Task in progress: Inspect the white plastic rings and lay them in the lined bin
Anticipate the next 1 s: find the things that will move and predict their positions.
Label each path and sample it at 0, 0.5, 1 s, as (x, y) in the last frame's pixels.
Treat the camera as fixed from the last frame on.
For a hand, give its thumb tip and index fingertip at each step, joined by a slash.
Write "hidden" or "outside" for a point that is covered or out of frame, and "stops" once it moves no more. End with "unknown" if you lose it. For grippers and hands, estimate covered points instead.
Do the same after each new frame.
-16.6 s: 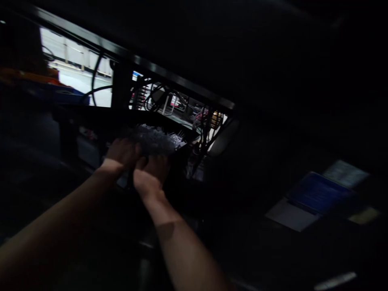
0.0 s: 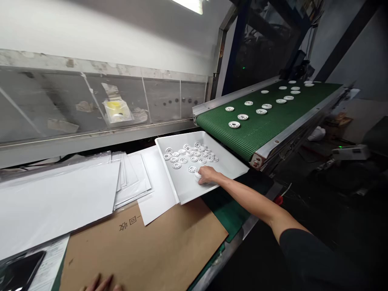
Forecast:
stack of white plastic rings: (198, 175) (192, 168) (194, 222)
right hand: (198, 181)/(199, 178) (190, 170)/(191, 167) (182, 240)/(184, 221)

